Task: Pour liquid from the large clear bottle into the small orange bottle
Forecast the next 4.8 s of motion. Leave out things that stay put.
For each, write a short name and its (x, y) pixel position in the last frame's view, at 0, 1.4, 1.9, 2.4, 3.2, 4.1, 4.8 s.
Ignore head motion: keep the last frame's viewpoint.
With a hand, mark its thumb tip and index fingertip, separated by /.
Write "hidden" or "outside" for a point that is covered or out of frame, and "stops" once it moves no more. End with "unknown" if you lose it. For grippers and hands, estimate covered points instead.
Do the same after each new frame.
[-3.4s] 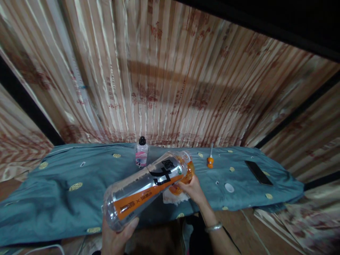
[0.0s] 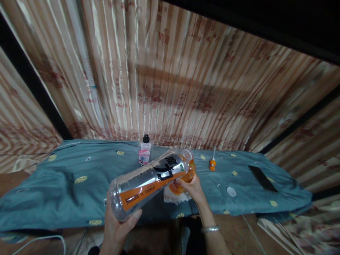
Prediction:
left hand: (137, 203)/(128, 195) (138, 203)/(129, 197) (139, 203)/(128, 199) (139, 204)/(126, 197) (137, 205)/(124, 194) (137, 205)/(126, 197) (137, 205)/(123, 187)

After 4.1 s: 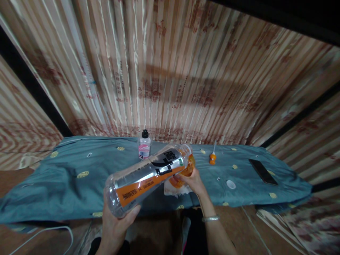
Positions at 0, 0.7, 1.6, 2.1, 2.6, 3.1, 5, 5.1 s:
left hand: (136, 198)/(125, 190) (136, 198)/(123, 181) (137, 199)/(125, 188) (138, 198)/(125, 186) (138, 199)/(126, 191) (137, 198)/(121, 179) (137, 198)/(125, 188) (137, 199)/(125, 189)

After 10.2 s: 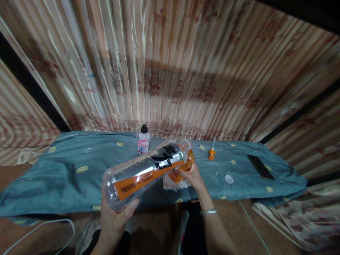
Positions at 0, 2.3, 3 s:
left hand: (136, 192)/(122, 180) (136, 192)/(126, 179) (136, 192)/(121, 170)

